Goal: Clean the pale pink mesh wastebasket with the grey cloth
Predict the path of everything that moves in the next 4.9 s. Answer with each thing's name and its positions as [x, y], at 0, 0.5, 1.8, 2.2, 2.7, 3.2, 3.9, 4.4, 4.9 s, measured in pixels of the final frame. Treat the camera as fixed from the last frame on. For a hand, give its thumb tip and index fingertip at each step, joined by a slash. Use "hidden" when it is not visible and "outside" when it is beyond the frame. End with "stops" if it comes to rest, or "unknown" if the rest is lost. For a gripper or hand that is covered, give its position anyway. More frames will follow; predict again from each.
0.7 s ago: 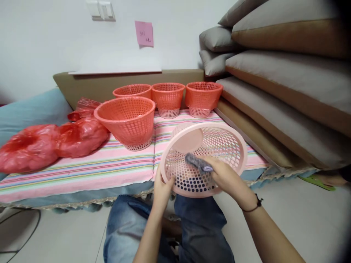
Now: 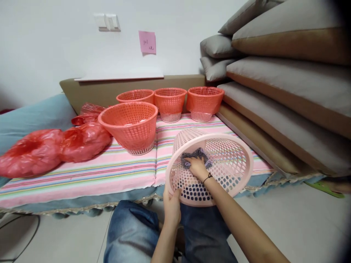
pale pink mesh wastebasket: [207, 167] [197, 167] [196, 162] [180, 166] [189, 163] [203, 159] [199, 160] stops
grey cloth with purple trim: [195, 159] hidden [187, 178] [190, 181] [194, 178] [197, 176] [193, 177] [190, 180] [191, 173]
left hand: [180, 187]/[173, 173] [171, 190]/[162, 178] [170, 180]/[156, 165] [177, 186]/[175, 174] [187, 184]/[181, 170] [177, 187]/[160, 174] [180, 186]/[170, 170] [179, 189]/[170, 171] [178, 189]/[169, 172]

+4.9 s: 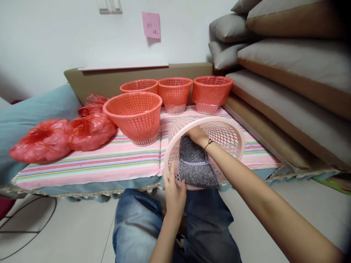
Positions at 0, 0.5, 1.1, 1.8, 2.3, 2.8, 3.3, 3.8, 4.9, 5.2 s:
right hand: [189, 125]/[186, 130] [191, 170]/[192, 166] [182, 164]/[179, 158] [187, 168]/[187, 158] [191, 154]/[190, 148] [191, 148]/[191, 144] [205, 161]/[200, 161] [198, 174]/[193, 168] [211, 180]/[208, 181] [194, 170]/[191, 159]

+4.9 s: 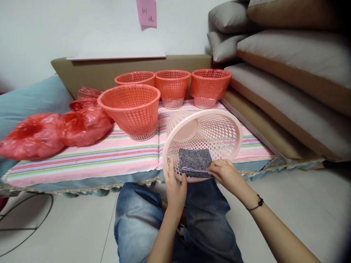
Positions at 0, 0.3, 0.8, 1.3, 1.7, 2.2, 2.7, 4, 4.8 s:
pale pink mesh wastebasket: [202, 145] [202, 145] [202, 145] [205, 145] [204, 146] [202, 145] [203, 145] [209, 146] [203, 147]
grey cloth with purple trim: [195, 162] [193, 163] [194, 162] [195, 162] [195, 161] [197, 150] [196, 137] [202, 180] [205, 176]
left hand: [183, 172]/[173, 157] [184, 172]/[174, 156] [182, 172]/[172, 157] [185, 173]/[175, 157] [184, 173]/[174, 157] [176, 172]/[173, 157] [176, 171]/[173, 157] [179, 166]/[172, 156] [179, 167]/[172, 155]
right hand: [209, 172]/[206, 173] [193, 163]/[190, 152] [182, 159]/[184, 147] [193, 175]/[187, 160] [195, 171]/[187, 156] [202, 149]/[198, 145] [195, 132]/[192, 130] [213, 198]/[190, 181] [214, 190]/[191, 171]

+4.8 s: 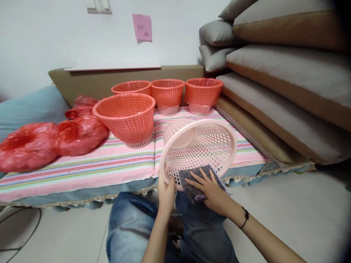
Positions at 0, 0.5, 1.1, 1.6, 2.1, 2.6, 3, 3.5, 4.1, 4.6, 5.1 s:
grey cloth with purple trim: [200, 183] [191, 141] [189, 153] [187, 166] [198, 193] [202, 181] [180, 139] [184, 157] [191, 187] [187, 153] [180, 148]
left hand: [174, 175]/[167, 163] [176, 176]/[168, 161] [178, 173]/[171, 159] [177, 174]/[169, 160] [175, 175]/[167, 159] [161, 167]/[155, 150] [168, 174]/[160, 157] [168, 169]/[161, 155] [165, 167]/[157, 156] [169, 167]/[162, 154] unknown
right hand: [210, 198]/[186, 179] [184, 150]/[176, 138] unknown

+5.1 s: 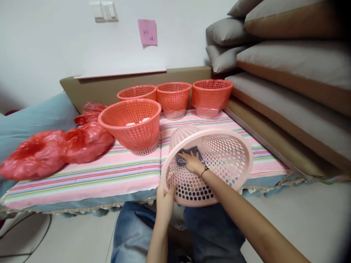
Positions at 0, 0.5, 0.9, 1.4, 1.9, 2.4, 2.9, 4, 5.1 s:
pale pink mesh wastebasket: [206, 165] [205, 164] [203, 165] [205, 168] [211, 166] [213, 164] [210, 167] [211, 166] [204, 170]
grey cloth with purple trim: [189, 156] [192, 156] [190, 154] [199, 191] [205, 203] [203, 198] [223, 204] [193, 161] [224, 204]
right hand: [188, 163]/[178, 154] [187, 161]/[180, 154] [186, 161]/[179, 153] [203, 204]/[184, 188] [207, 224]/[187, 199] [204, 215]/[187, 193] [227, 226]/[204, 205] [194, 168]/[183, 161] [240, 228]/[207, 209]

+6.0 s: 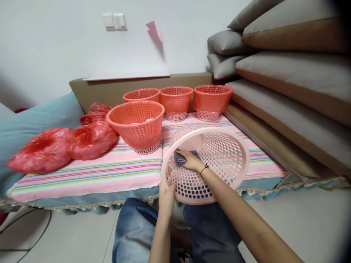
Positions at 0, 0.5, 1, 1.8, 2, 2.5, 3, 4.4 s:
pale pink mesh wastebasket: [204, 164] [205, 164] [204, 165] [210, 162] [208, 163] [210, 162] [212, 163] [202, 164]
grey cloth with purple trim: [185, 158] [191, 176] [202, 206] [206, 149] [193, 151] [193, 158] [212, 203] [182, 159]
left hand: [176, 184]/[168, 165] [178, 179]/[168, 165] [176, 179]/[167, 166] [188, 184]/[179, 168] [186, 185]/[178, 168] [186, 182]/[179, 168] [184, 183]/[178, 168] [175, 183]/[166, 166]

